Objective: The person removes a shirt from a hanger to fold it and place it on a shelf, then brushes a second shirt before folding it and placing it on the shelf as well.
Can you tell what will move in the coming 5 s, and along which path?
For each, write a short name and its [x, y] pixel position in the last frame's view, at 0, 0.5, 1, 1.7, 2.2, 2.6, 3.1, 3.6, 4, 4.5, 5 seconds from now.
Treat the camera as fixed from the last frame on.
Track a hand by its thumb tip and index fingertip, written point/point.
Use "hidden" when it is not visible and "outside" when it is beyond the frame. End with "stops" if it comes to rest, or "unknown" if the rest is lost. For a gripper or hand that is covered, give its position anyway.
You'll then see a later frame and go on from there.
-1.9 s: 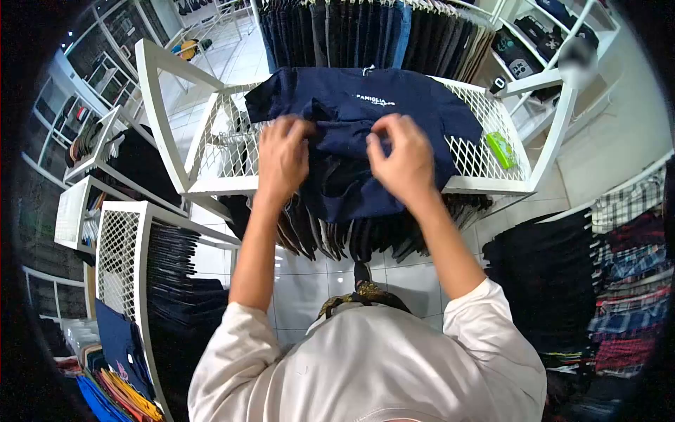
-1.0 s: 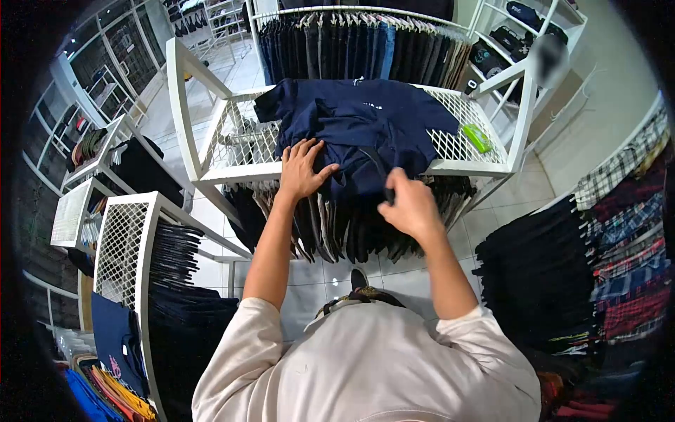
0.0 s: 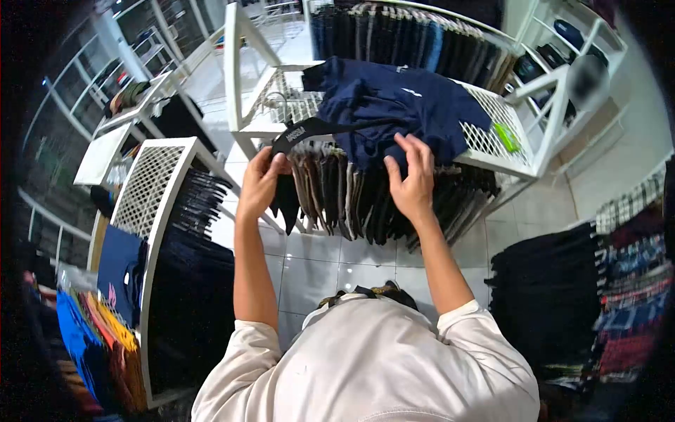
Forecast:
navy T-shirt with white print: [392, 110] [392, 110] [392, 110] [392, 110] [392, 110] [392, 110] [392, 110] [392, 110] [392, 124] [389, 127] [398, 97]
black clothes hanger: [298, 133] [278, 191] [207, 256] [190, 255] [175, 253] [179, 255] hidden hidden hidden hidden hidden
left hand: [282, 154]/[286, 155] [260, 203]/[252, 191] [245, 267]/[229, 265] [220, 275]/[210, 270] [185, 265]/[182, 259] [192, 269]/[190, 265] [234, 237]/[237, 233] [339, 122]/[339, 117] [357, 62]/[353, 61] [353, 55]/[349, 59] [329, 26]/[327, 28]
right hand: [390, 158]/[399, 136] [377, 209]/[362, 204] [287, 265]/[276, 259] [241, 280]/[235, 272] [189, 262]/[188, 256] [197, 265]/[195, 259] [277, 222]/[273, 216] [415, 136]/[412, 132] [439, 77]/[440, 77] [435, 68]/[438, 69] [465, 65]/[467, 66]

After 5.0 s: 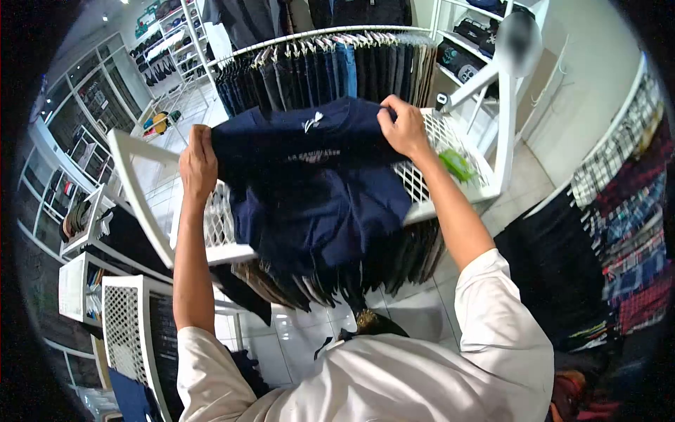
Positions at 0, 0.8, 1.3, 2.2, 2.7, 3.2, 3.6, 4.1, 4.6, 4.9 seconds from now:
navy T-shirt with white print: [314, 181] [372, 338] [424, 316] [332, 369] [339, 346] [307, 329] [261, 308] [232, 302] [297, 276] [312, 247]
left hand: [205, 130]/[205, 131] [187, 282]/[181, 270] [235, 240]/[247, 224] [254, 417]/[274, 373] [304, 332]/[312, 310] [267, 345]/[283, 336] [167, 294]/[172, 274] [80, 254]/[84, 241] [125, 227]/[132, 224] [136, 207]/[138, 196]
right hand: [381, 109]/[384, 107] [542, 233]/[542, 219] [578, 285]/[573, 281] [426, 296]/[415, 280] [436, 317]/[432, 290] [314, 335]/[315, 314] [305, 339]/[298, 323] [354, 317]/[354, 302] [466, 208]/[466, 203] [484, 150]/[480, 145]

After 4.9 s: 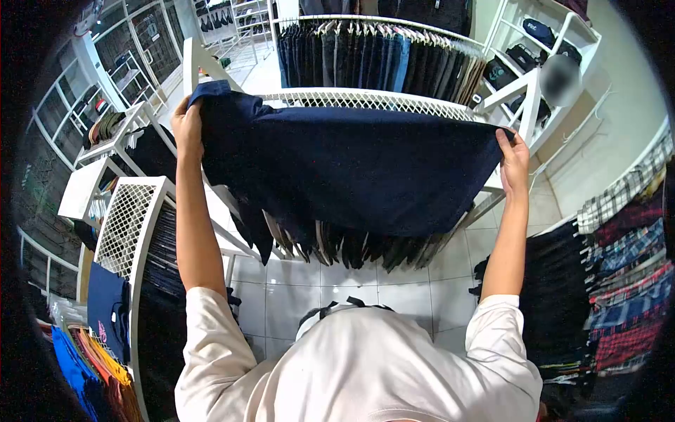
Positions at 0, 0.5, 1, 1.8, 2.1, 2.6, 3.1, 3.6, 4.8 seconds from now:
navy T-shirt with white print: [343, 169] [350, 107] [353, 132] [348, 136] [337, 137] [321, 141] [325, 140] [322, 133] [325, 137]
left hand: [199, 97]/[204, 90] [203, 26]/[197, 28] [286, 41]/[281, 50] [257, 108]/[257, 106] [256, 119]/[258, 117] [253, 101]/[260, 96] [254, 99]/[253, 99] [280, 110]/[273, 106] [269, 124]/[269, 116]
right hand: [499, 131]/[497, 128] [494, 81]/[494, 79] [437, 84]/[438, 83] [446, 121]/[445, 111] [372, 115]/[372, 106] [297, 111]/[302, 105] [305, 112]/[304, 114] [307, 106]/[307, 105] [311, 114]/[315, 110]

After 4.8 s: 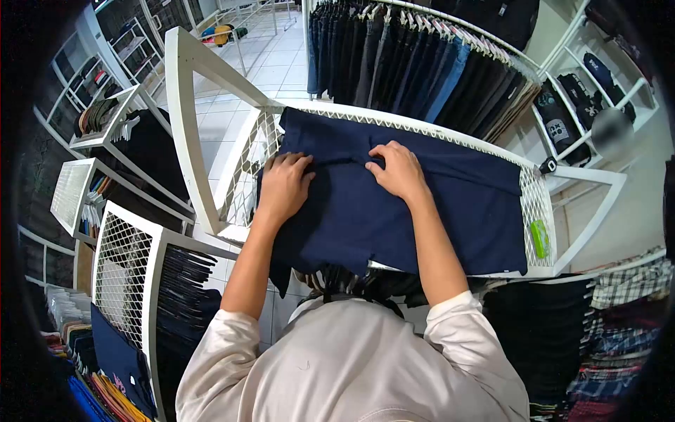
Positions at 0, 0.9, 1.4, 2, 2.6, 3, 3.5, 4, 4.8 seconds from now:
navy T-shirt with white print: [388, 206] [411, 219] [455, 242] [440, 193] [415, 178] [428, 178] [451, 184] [453, 183] [412, 167]
left hand: [309, 174]/[309, 158] [317, 302]/[310, 289] [296, 281]/[296, 264] [316, 103]/[320, 105] [310, 186]/[284, 169] [454, 240]/[456, 218] [515, 242]/[520, 226] [520, 234]/[521, 230] [395, 179]/[395, 187]
right hand: [370, 164]/[375, 156] [464, 279]/[471, 267] [522, 273]/[525, 266] [539, 201]/[541, 193] [503, 214]/[510, 204] [519, 207]/[520, 199] [511, 165]/[511, 160] [508, 163]/[508, 160] [446, 106]/[434, 100]

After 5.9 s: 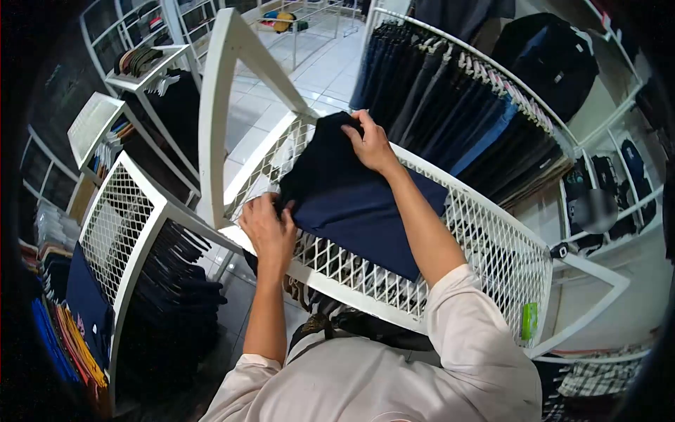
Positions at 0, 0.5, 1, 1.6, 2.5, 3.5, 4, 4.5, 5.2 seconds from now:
navy T-shirt with white print: [359, 200] [538, 237] [571, 276] [502, 308] [500, 306] [491, 302] [487, 319] [472, 340] [373, 374]
left hand: [286, 207]/[275, 198] [486, 175]/[489, 143] [573, 215]/[594, 202] [456, 337]/[460, 325] [447, 341]/[459, 339] [430, 331]/[417, 332] [434, 351]/[432, 338] [439, 348]/[433, 339] [338, 381]/[341, 353]
right hand: [344, 125]/[352, 118] [591, 225]/[596, 217] [608, 277]/[620, 263] [501, 353]/[505, 347] [490, 363]/[494, 356] [497, 349]/[501, 346] [493, 356]/[496, 348] [491, 368]/[485, 354] [413, 391]/[414, 361]

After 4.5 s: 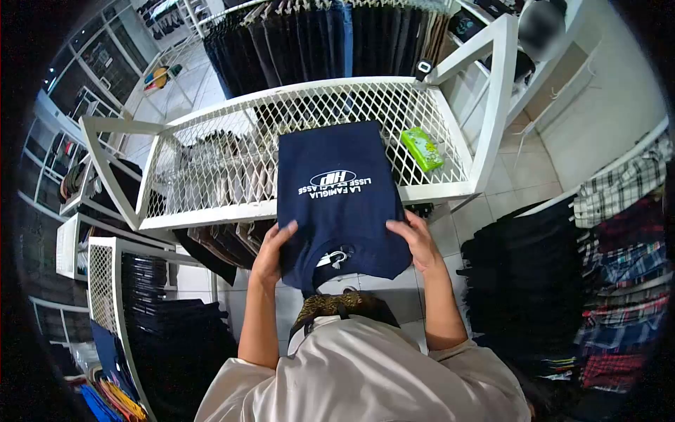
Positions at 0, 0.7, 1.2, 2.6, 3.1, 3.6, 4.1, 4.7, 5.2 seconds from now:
navy T-shirt with white print: [337, 200] [255, 266] [145, 346] [112, 360] [112, 360] [125, 350] [126, 350] [116, 355] [116, 355]
left hand: [293, 223]/[301, 220] [220, 290]/[223, 268] [137, 378]/[135, 359] [125, 389]/[121, 392] [115, 375]/[115, 374] [104, 353]/[100, 353] [102, 353]/[101, 360] [126, 382]/[121, 382] [169, 356]/[164, 354]
right hand: [388, 221]/[381, 211] [275, 275]/[270, 245] [137, 339]/[133, 320] [111, 337]/[107, 324] [108, 358]/[107, 348] [103, 351]/[98, 342] [99, 345]/[93, 329] [116, 356]/[108, 343] [162, 336]/[160, 330]

